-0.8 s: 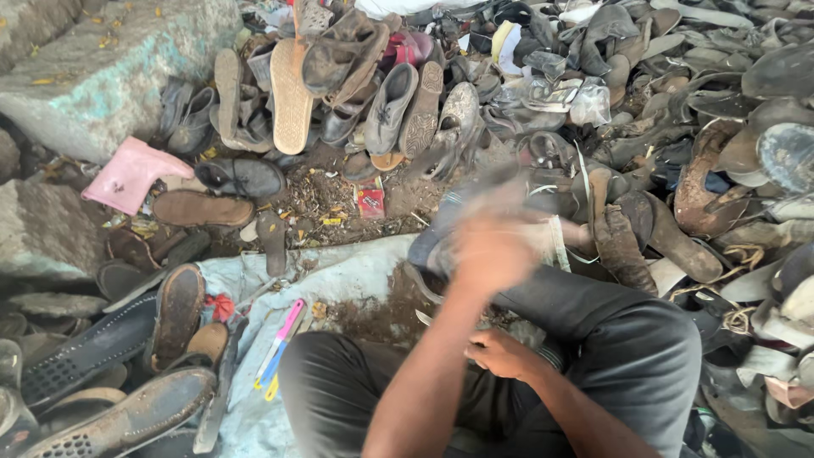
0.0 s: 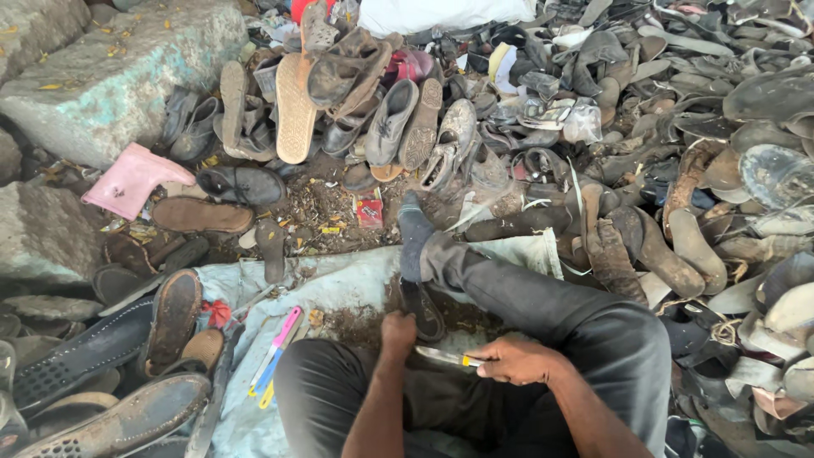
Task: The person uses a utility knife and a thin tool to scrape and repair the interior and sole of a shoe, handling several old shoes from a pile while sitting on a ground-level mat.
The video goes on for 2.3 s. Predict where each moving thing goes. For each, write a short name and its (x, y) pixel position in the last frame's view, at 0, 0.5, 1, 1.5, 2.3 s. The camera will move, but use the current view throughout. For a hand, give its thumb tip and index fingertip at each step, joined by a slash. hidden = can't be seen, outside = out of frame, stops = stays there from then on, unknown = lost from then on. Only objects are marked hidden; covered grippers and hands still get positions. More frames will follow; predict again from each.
utility knife with yellow band: (455, 358) (470, 341) (450, 320) (434, 357) (415, 334)
small black shoe sole: (421, 309) (383, 298) hidden hidden hidden
worn whitish-grey sneaker: (449, 142) (449, 142) (449, 142) (452, 143) (363, 247)
left hand: (413, 305)/(407, 311) (375, 306)/(378, 312) (109, 325)/(97, 317) (453, 207)/(446, 196) (353, 303)/(350, 292)
right hand: (482, 376)/(464, 361) (499, 359)/(479, 345) (455, 341)/(453, 316) (441, 372)/(439, 357) (430, 355)/(428, 340)

